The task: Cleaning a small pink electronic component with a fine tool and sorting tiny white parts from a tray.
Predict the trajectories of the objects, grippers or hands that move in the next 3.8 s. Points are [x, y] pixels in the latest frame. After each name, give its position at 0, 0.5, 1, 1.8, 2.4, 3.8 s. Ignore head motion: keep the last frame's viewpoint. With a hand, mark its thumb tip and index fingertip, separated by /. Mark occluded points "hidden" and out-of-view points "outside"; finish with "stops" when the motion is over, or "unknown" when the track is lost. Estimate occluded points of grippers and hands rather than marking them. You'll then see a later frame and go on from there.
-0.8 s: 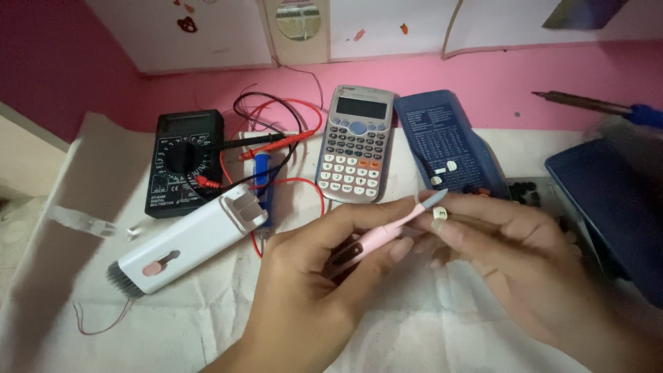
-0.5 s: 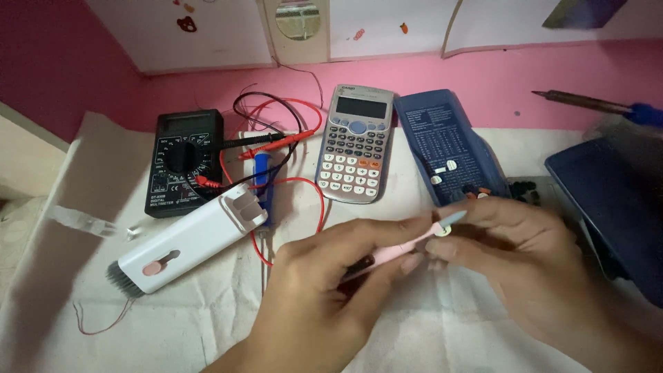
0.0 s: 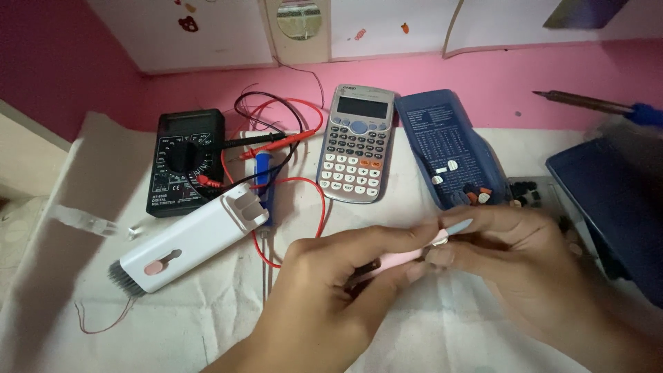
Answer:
pink cleaning pen with grey tip: [406, 256] [407, 258] [406, 257] [407, 254] [401, 241] [411, 258]
left hand: [417, 270]/[430, 238] [415, 270]/[432, 236] [412, 269]/[430, 237] [414, 266]/[433, 221] [410, 260]/[411, 193] [422, 274]/[438, 221]
right hand: [437, 258]/[431, 229] [436, 258]/[434, 235] [440, 255]/[435, 232] [439, 258]/[433, 231] [446, 243]/[427, 216] [435, 251]/[433, 210]

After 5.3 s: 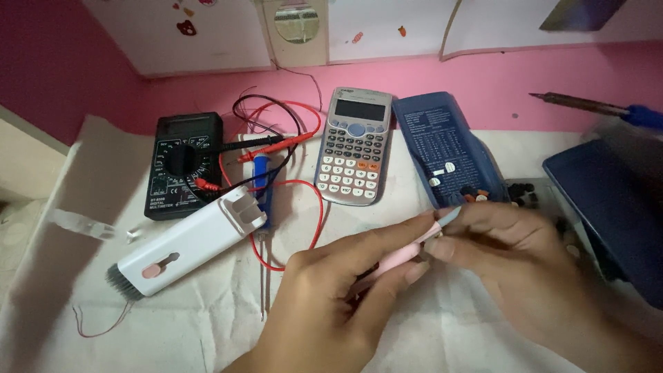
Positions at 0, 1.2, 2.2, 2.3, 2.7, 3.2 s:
small white calculator key: [434, 236] [436, 232] [433, 237] [442, 226] [443, 237] [456, 211]
left hand: [418, 269]/[433, 218] [416, 267]/[424, 209] [414, 269]/[423, 211] [415, 271]/[426, 213] [422, 275]/[430, 216] [410, 262]/[415, 206]
right hand: [434, 248]/[429, 237] [435, 249]/[425, 227] [431, 251]/[426, 213] [437, 241]/[429, 204] [429, 254]/[440, 240] [454, 224]/[456, 211]

